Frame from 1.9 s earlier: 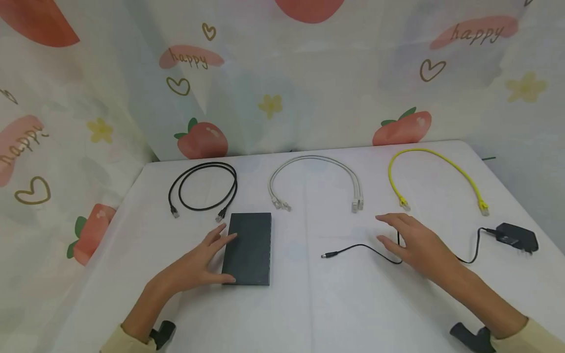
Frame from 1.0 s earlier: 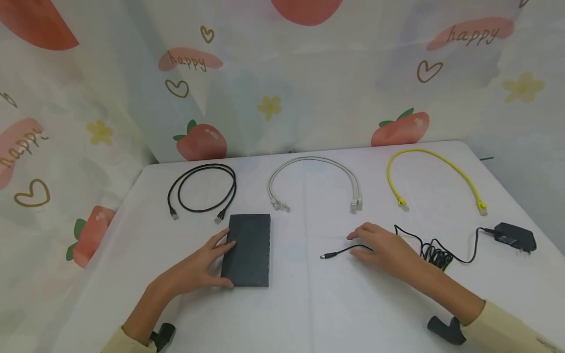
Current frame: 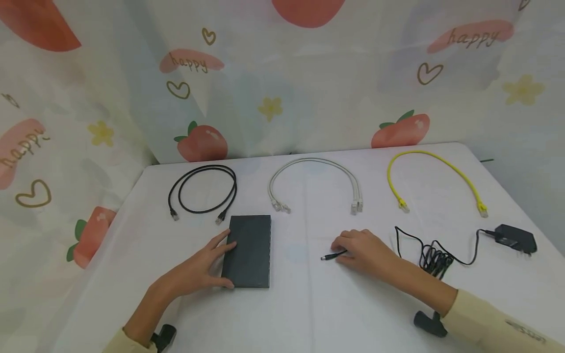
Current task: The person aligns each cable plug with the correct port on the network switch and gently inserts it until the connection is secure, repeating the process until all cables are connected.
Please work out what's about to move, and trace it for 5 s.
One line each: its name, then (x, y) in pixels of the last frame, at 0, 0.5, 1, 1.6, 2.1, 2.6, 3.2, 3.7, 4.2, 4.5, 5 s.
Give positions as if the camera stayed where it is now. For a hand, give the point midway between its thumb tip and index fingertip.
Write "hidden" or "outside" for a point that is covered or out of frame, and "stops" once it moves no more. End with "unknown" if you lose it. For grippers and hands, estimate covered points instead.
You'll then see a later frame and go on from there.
right hand: (345, 254) (344, 256) (343, 253) (335, 245) (329, 239) (325, 234) (320, 229) (314, 227) (307, 226) (305, 225) (301, 224)

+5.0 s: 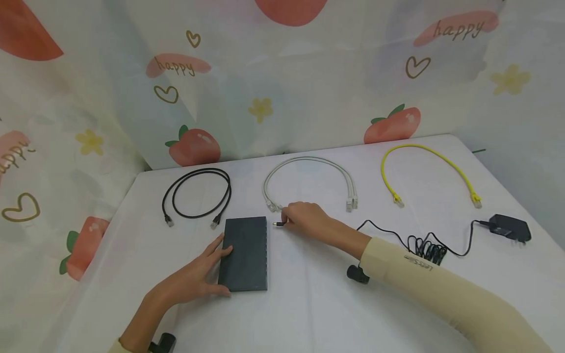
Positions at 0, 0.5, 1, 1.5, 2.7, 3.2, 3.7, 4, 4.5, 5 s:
right hand: (296, 224) (290, 224) (289, 224) stops

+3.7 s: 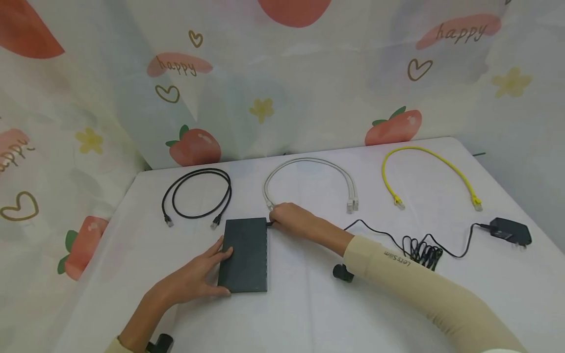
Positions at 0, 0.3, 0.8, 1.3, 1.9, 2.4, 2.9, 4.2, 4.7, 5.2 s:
right hand: (284, 224) (284, 224) (285, 224) (285, 225) (287, 224) (287, 225) (288, 223) (348, 206) (366, 196) (385, 190)

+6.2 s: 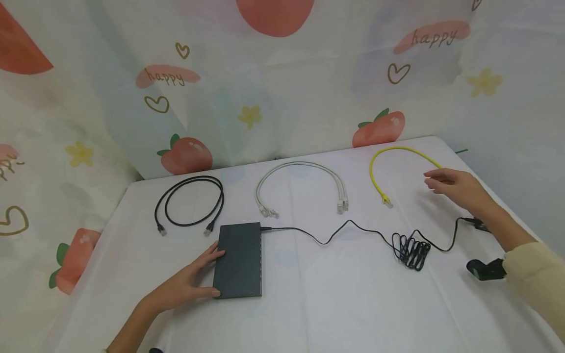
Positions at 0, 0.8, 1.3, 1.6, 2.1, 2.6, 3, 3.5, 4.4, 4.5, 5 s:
yellow ethernet cable: (410, 149) (410, 149) (410, 149) (411, 149) (412, 150) (426, 148) (430, 148) (430, 150) (431, 155) (431, 157) (431, 160)
right hand: (433, 179) (469, 187) (470, 193) (466, 196) (461, 198) (453, 201) (452, 204) (449, 206) (430, 209) (428, 209) (425, 217)

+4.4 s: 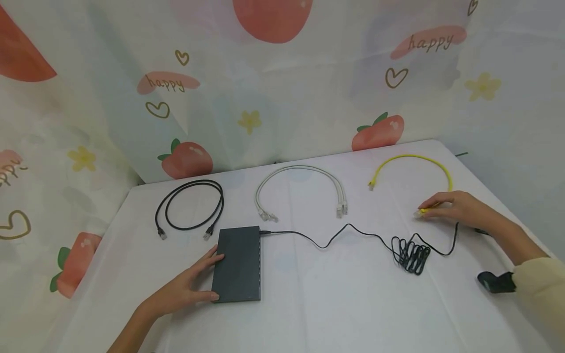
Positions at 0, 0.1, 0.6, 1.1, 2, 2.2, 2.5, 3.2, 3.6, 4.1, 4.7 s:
yellow ethernet cable: (428, 159) (428, 160) (428, 164) (430, 171) (429, 174) (428, 173) (427, 173) (426, 175) (427, 179) (426, 187) (424, 191)
right hand: (430, 212) (428, 212) (424, 220) (424, 228) (422, 227) (422, 227) (420, 228) (411, 229) (404, 233) (392, 239) (384, 243)

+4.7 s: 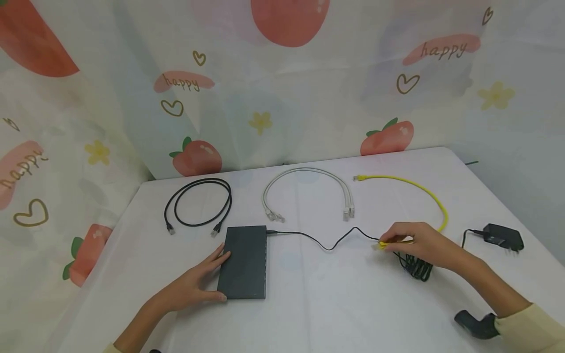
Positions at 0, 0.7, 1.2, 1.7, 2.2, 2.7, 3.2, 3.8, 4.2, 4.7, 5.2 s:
yellow ethernet cable: (433, 197) (430, 200) (429, 205) (426, 210) (421, 216) (418, 218) (415, 220) (410, 223) (406, 226) (404, 230) (397, 232)
right hand: (391, 247) (383, 249) (376, 253) (365, 256) (348, 263) (338, 266) (333, 273) (325, 271) (319, 273) (313, 280) (304, 286)

